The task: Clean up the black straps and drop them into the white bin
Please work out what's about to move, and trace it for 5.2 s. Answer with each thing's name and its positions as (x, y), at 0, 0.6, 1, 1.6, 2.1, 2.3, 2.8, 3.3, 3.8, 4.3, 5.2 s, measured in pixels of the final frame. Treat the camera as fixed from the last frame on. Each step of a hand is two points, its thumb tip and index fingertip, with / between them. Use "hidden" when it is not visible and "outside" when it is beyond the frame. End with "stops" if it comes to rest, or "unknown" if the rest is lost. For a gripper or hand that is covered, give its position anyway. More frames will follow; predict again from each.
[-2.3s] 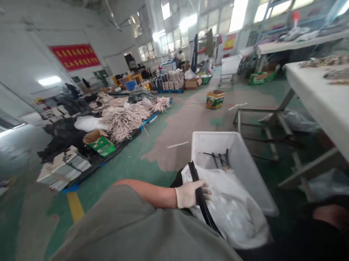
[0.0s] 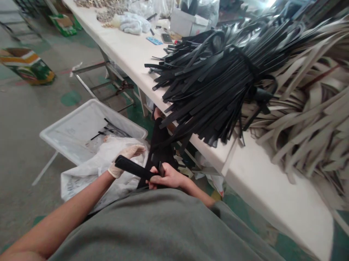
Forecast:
bunch of black straps: (139, 170) (155, 167) (147, 168) (143, 152) (132, 138) (109, 132) (107, 143) (113, 149) (111, 145) (130, 147) (123, 165)
white plastic bag: (98, 174) (98, 174) (98, 174) (106, 172) (73, 183) (66, 189) (82, 184) (88, 186) (91, 181) (90, 176) (90, 176)
black strap: hidden hidden hidden hidden hidden hidden hidden hidden hidden (121, 150) (115, 168)
left hand: (138, 146)/(145, 149) (164, 149)/(162, 149) unknown
right hand: (151, 181)/(149, 184) (153, 169)/(148, 179) (148, 176)/(146, 183) (141, 155)/(142, 163) (124, 147)/(126, 151) (103, 145)/(102, 146) (104, 162)/(111, 163) (112, 164)/(119, 165) (110, 157)/(114, 159) (126, 154)/(127, 162) (123, 174)/(128, 177)

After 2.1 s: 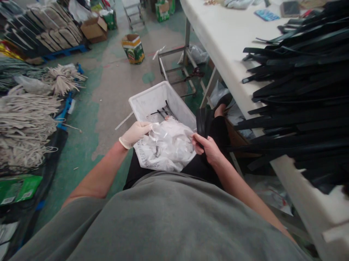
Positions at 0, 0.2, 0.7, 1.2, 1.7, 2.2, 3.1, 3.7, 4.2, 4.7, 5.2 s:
bunch of black straps: (203, 128) (190, 115) (187, 124) (183, 131) (183, 127) (197, 135) (181, 148) (181, 148) (181, 147) (185, 145) (182, 138)
black strap: hidden hidden hidden hidden hidden (187, 134) (174, 146) (173, 148) (174, 149) (175, 145) (175, 138)
clear plastic sleeve: hidden hidden hidden hidden hidden hidden (166, 142) (165, 144) (166, 144) (161, 132) (166, 128)
left hand: (155, 127)/(154, 133) (164, 128)/(162, 133) (155, 127)/(155, 128) (167, 149)/(168, 148) (161, 153)/(159, 155) unknown
right hand: (194, 134)/(191, 137) (183, 124)/(176, 125) (181, 140)/(180, 142) (180, 144)/(181, 146) (181, 137)/(178, 140) (193, 141)/(187, 147) (179, 155)/(181, 160) (178, 156)/(180, 161) (178, 155)/(180, 161) (180, 154)/(183, 159) (180, 145)/(182, 152)

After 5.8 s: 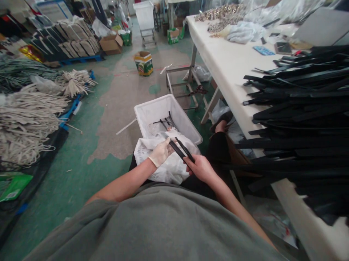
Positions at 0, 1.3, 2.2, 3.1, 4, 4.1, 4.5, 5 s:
bunch of black straps: (186, 152) (182, 159) (177, 153) (183, 147) (194, 154) (188, 148) (185, 156) (178, 146)
black strap: (178, 150) (176, 157) (166, 144) (172, 146) (177, 148) (176, 146) (175, 154) (170, 141)
clear plastic sleeve: (168, 136) (164, 138) (162, 135) (166, 138) (161, 132) (168, 136) (171, 149) (168, 138)
left hand: (173, 140)/(177, 142) (172, 145)/(174, 148) (172, 145)/(173, 148) (175, 145)/(178, 146) unknown
right hand: (183, 156)/(184, 163) (180, 163)/(183, 171) (176, 159)/(177, 165) (176, 149)/(176, 155) (188, 161)/(189, 165) (184, 155)/(185, 159) (181, 162)/(182, 166) (176, 152)/(176, 156)

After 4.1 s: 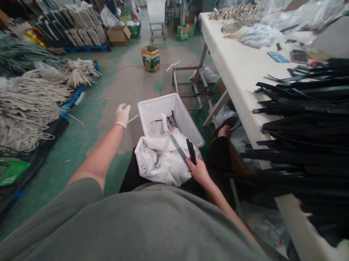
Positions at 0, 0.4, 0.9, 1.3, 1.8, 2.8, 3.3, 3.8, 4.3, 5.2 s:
bunch of black straps: (191, 152) (187, 160) (181, 149) (182, 152) (185, 158) (184, 151) (189, 159) (195, 156) (188, 143) (181, 149)
black strap: (179, 149) (177, 157) (174, 143) (172, 141) (171, 143) (172, 140) (177, 152) (178, 155) (184, 142) (171, 138)
clear plastic sleeve: (172, 138) (173, 151) (171, 139) (171, 136) (171, 143) (173, 142) (172, 147) (175, 150) (184, 146) (175, 145)
right hand: (187, 160)/(187, 163) (183, 166)/(184, 170) (179, 155)/(178, 159) (180, 157)/(179, 161) (182, 162)/(182, 167) (182, 156)/(180, 161) (185, 165)/(184, 169) (186, 161)/(183, 166) (183, 148)/(179, 150) (177, 155)/(177, 162)

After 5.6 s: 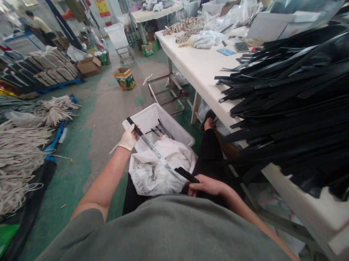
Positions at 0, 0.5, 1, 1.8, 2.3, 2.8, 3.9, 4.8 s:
bunch of black straps: (188, 176) (187, 138) (192, 150) (174, 151) (178, 147) (175, 145) (183, 153) (191, 161)
black strap: (155, 152) (159, 116) (157, 134) hidden hidden hidden hidden hidden
clear plastic sleeve: (161, 159) (169, 122) hidden hidden hidden hidden hidden hidden
black strap: hidden hidden hidden hidden hidden hidden (179, 151) (177, 165)
clear plastic sleeve: hidden hidden hidden (161, 134) hidden hidden (166, 161) (165, 161)
left hand: (135, 124)/(138, 126) (136, 114)/(140, 115) (166, 168)/(166, 166) (155, 130)/(158, 129) (141, 136)/(144, 133) (177, 168)/(176, 170) (170, 159)/(167, 162) (167, 154)/(166, 157)
right hand: (189, 184)/(187, 189) (187, 140)/(185, 139) (187, 154)/(186, 156) (168, 165)/(168, 166) (171, 160)/(175, 161) (171, 152)/(173, 155) (183, 154)/(180, 163) (185, 167)/(190, 171)

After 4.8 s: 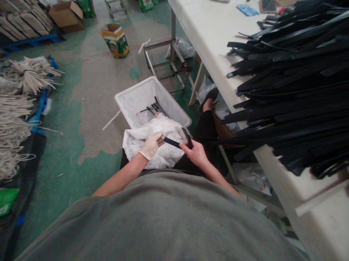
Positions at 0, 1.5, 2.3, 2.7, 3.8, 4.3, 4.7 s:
bunch of black straps: (188, 139) (182, 141) (171, 140) (168, 140) (182, 137) (172, 142) (185, 142)
black strap: (173, 143) (172, 141) (161, 135) (161, 136) (167, 137) (162, 141) (162, 145)
clear plastic sleeve: (161, 138) (159, 133) (142, 122) (148, 126) (150, 126) (156, 130) (157, 137)
left hand: (163, 132)/(162, 134) (167, 137)/(166, 140) (158, 129)/(156, 132) (157, 130)/(157, 132) (156, 128)/(155, 131) (163, 134)/(164, 135) (148, 127)/(156, 126)
right hand: (180, 144)/(185, 149) (178, 144)/(180, 146) (169, 144)/(170, 149) (169, 144)/(170, 150) (176, 140)/(175, 135) (168, 146)/(164, 139) (177, 150)/(176, 151)

